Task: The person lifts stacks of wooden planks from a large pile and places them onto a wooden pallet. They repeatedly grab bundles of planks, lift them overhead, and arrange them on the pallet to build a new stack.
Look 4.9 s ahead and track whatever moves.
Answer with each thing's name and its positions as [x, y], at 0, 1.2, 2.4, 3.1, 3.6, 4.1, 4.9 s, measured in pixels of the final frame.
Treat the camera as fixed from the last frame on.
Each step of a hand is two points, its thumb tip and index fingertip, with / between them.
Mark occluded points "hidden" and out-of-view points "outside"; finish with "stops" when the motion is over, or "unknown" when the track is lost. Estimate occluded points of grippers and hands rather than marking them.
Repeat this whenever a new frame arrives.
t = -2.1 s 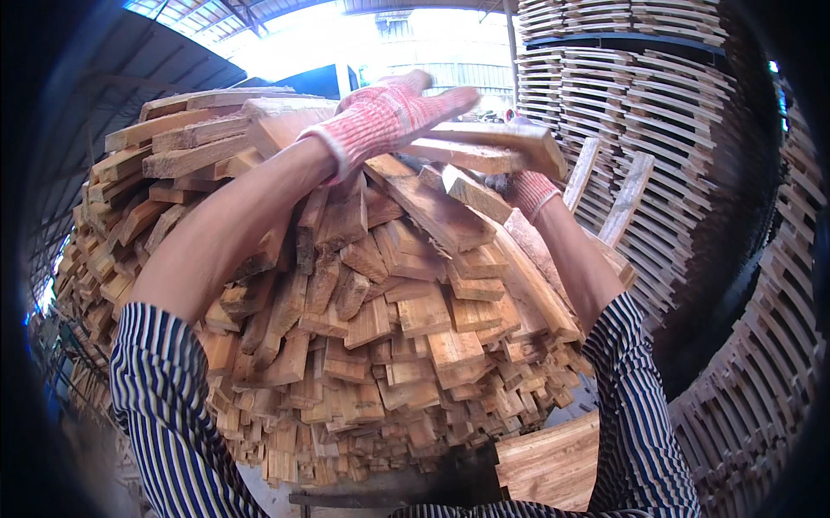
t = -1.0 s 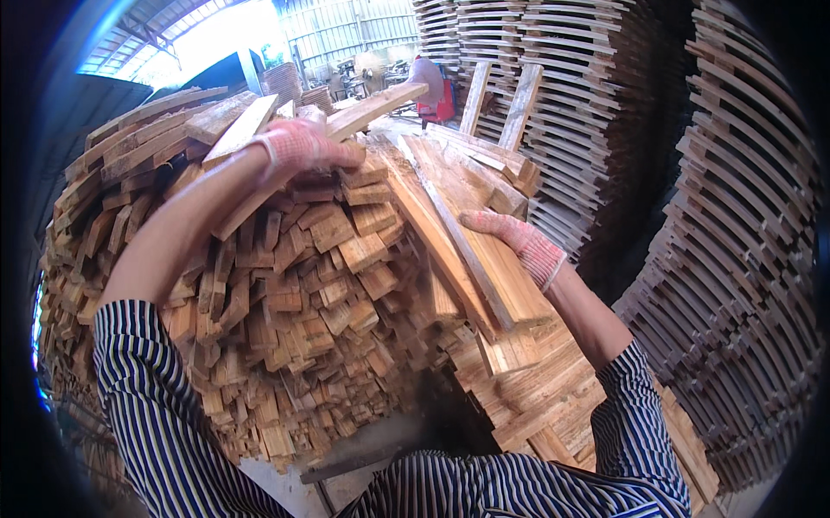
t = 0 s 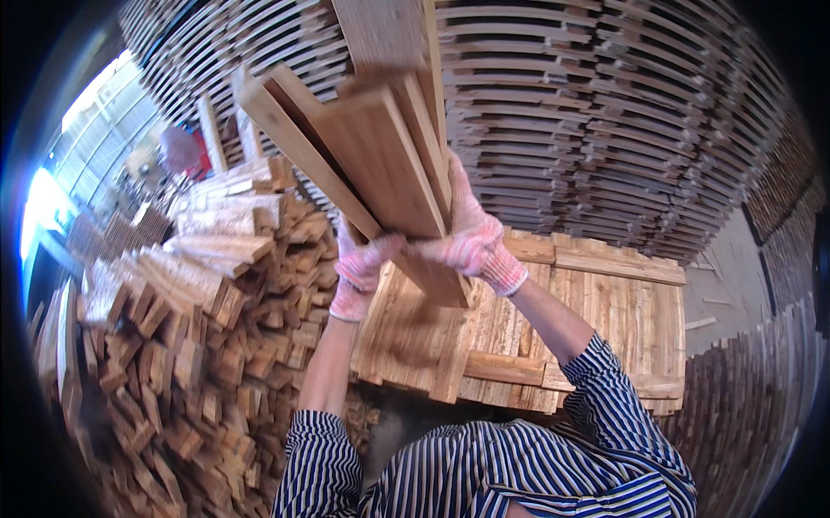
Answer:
bundle of wooden planks: [383, 168] [606, 324] [496, 309] [547, 305] stops
long wooden plank: [318, 168] [572, 320] [476, 313] [482, 313] [482, 313] [482, 313] hidden
pale wooden plank: hidden [626, 323] [641, 330] [641, 330] [641, 330] [623, 321] [581, 318]
left hand: [395, 246]/[368, 194] [599, 292]/[582, 297] [480, 268]/[495, 279] [422, 256]/[408, 246] [377, 273]/[381, 288] [375, 276]/[376, 290] [385, 274]/[385, 289]
right hand: [400, 261]/[443, 150] [617, 332]/[645, 312] [502, 310]/[528, 294] [535, 307]/[560, 293] [539, 315]/[553, 300] [602, 309]/[617, 299] [573, 310]/[593, 292]

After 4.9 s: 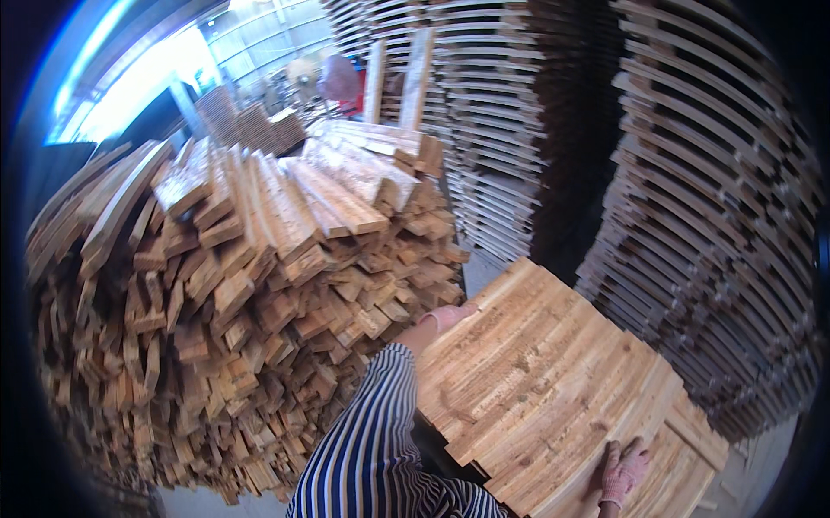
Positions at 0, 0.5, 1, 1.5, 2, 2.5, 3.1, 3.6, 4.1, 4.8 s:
bundle of wooden planks: [201, 181] [201, 181] [214, 164] [217, 152] [272, 160] [272, 163] [270, 259] [444, 173] [581, 327] [606, 447]
left hand: [477, 306]/[468, 318] [478, 350]/[475, 315] [123, 304]/[69, 290] [107, 194]/[103, 171] [148, 143]/[132, 110] [130, 215]/[129, 208] [182, 292]/[213, 273] [437, 310]/[441, 264] [575, 300]/[602, 311] [637, 395]/[635, 409]
right hand: [622, 442]/[649, 435] [249, 240]/[264, 151] [205, 207]/[212, 183] [167, 162]/[200, 161] [172, 162]/[188, 177] [172, 161]/[195, 187] [299, 436]/[282, 281] [466, 387]/[539, 285] [605, 367]/[637, 352] [647, 453]/[658, 455]

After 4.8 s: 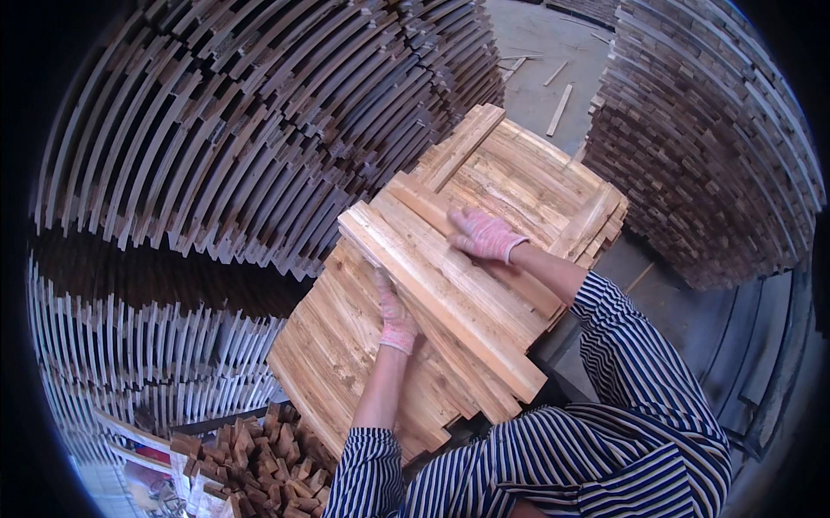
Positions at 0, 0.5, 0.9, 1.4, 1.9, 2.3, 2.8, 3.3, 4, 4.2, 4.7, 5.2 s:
bundle of wooden planks: [441, 285] [450, 267] [460, 242] [462, 225] [482, 251] [419, 295] hidden hidden hidden hidden hidden hidden
bundle of rough wooden planks: hidden hidden hidden hidden outside outside outside outside [250, 446] [208, 384] [325, 251] [453, 266]
left hand: [373, 270]/[402, 254] [374, 239]/[407, 230] [386, 213]/[424, 210] [406, 197]/[445, 198] [518, 277]/[475, 224] [404, 374]/[374, 353] outside outside [278, 449]/[274, 429] [285, 394]/[272, 364] [339, 267]/[343, 250] [418, 245]/[444, 237]
right hand: [450, 236]/[461, 213] [467, 224]/[466, 200] [450, 244]/[454, 208] [463, 243]/[457, 206] [509, 193]/[509, 167] [352, 315]/[323, 278] unknown

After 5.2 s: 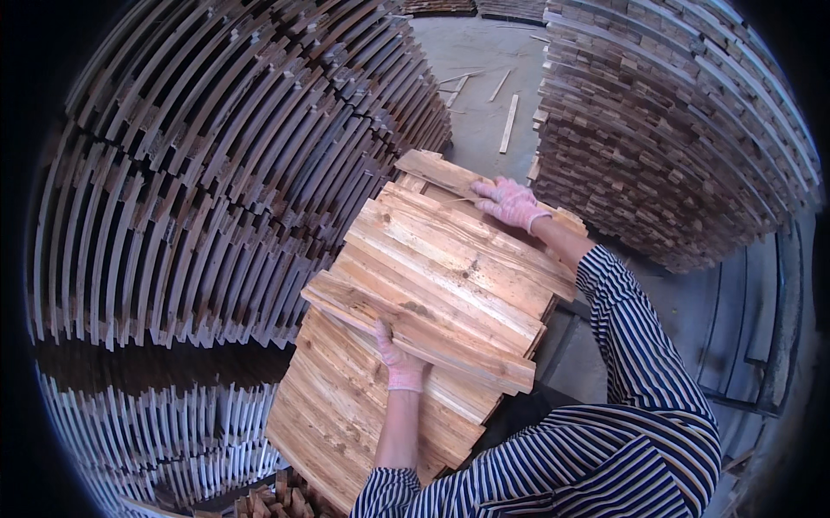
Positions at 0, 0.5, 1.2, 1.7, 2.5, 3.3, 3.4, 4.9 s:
bundle of rough wooden planks: [415, 330] [430, 283] [437, 298] [488, 250] [430, 269] hidden hidden hidden
narrow wooden slat: hidden hidden hidden [579, 322] [375, 316] hidden hidden [312, 366]
left hand: [377, 316]/[404, 300] [372, 285]/[405, 265] [386, 270]/[420, 260] [516, 280]/[493, 233] [411, 388]/[413, 372] outside outside unknown
right hand: [478, 208]/[473, 188] [419, 290]/[410, 248] [429, 263]/[424, 225] [582, 309]/[609, 296] [370, 348]/[342, 336] outside unknown

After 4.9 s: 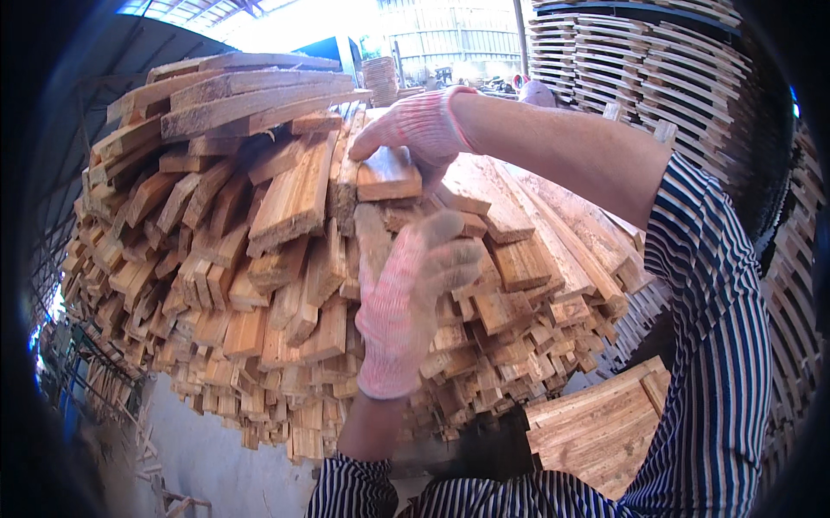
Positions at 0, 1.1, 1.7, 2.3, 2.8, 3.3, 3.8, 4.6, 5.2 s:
rough wooden plank: hidden [682, 427] [574, 482] [570, 467] [581, 479] stops
reddish wooden plank: [389, 158] [729, 496] outside outside stops
wide pale wooden plank: hidden hidden hidden [466, 170] [466, 170] [479, 191] [482, 197] [596, 323] [727, 507]
narrow wooden plank: hidden hidden hidden hidden hidden hidden hidden [585, 325] [742, 416]
left hand: [394, 231]/[432, 210] [735, 381]/[733, 393] [568, 512]/[600, 489] [572, 515]/[603, 494] [578, 470]/[597, 433] [605, 435]/[615, 393] [560, 357]/[532, 311] [517, 308]/[590, 274] [718, 424]/[720, 393]
right hand: [351, 177]/[356, 153] outside/[729, 484] outside [630, 485]/[662, 444] [489, 237]/[500, 195] [498, 281]/[512, 230] [499, 268]/[506, 237] [650, 497]/[673, 411] unknown

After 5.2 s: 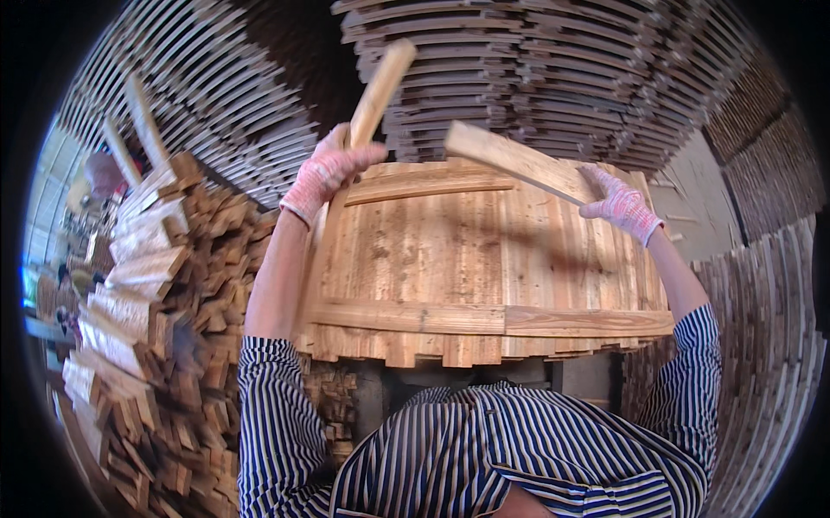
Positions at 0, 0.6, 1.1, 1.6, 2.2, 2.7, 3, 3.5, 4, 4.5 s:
wide pale wooden plank: [532, 167] [580, 190] [575, 183] [539, 190] stops
narrow wooden plank: [361, 136] [374, 183] [396, 177] [410, 190] [569, 202] stops
small bundle of wooden planks: hidden hidden hidden [87, 393] [87, 393] [87, 393] [86, 394] [87, 394] [88, 379] [116, 361]
left hand: [386, 156]/[366, 132] [401, 198]/[400, 172] [386, 205]/[387, 176] [478, 127]/[470, 126] [322, 261]/[323, 232] [162, 460]/[149, 490] [134, 447]/[96, 455] [125, 434]/[95, 430] [99, 405]/[84, 386] [147, 405]/[128, 409]
right hand: [582, 214]/[583, 166] [612, 211]/[601, 183] [584, 190]/[572, 177] [506, 200]/[513, 156] [471, 189]/[488, 152] [120, 350]/[107, 280] [133, 423]/[84, 406] [124, 421]/[82, 401] [118, 400]/[84, 369] [176, 383]/[114, 344]

